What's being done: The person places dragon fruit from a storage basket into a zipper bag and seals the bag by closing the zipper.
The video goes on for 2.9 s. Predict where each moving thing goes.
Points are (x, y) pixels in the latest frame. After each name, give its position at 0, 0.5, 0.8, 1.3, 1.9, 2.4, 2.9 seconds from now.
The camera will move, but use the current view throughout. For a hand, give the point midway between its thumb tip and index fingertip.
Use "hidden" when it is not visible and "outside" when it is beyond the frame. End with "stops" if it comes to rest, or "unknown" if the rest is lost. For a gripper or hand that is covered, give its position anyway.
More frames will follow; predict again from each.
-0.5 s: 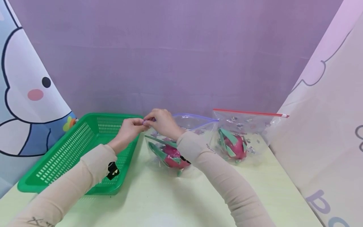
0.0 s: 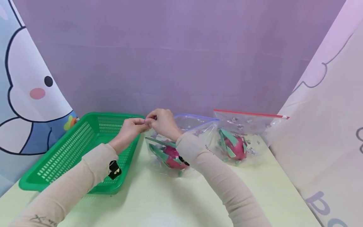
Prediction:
right hand: (143, 121) (145, 121) (150, 120) (148, 122) (150, 122) (156, 122) (162, 123)

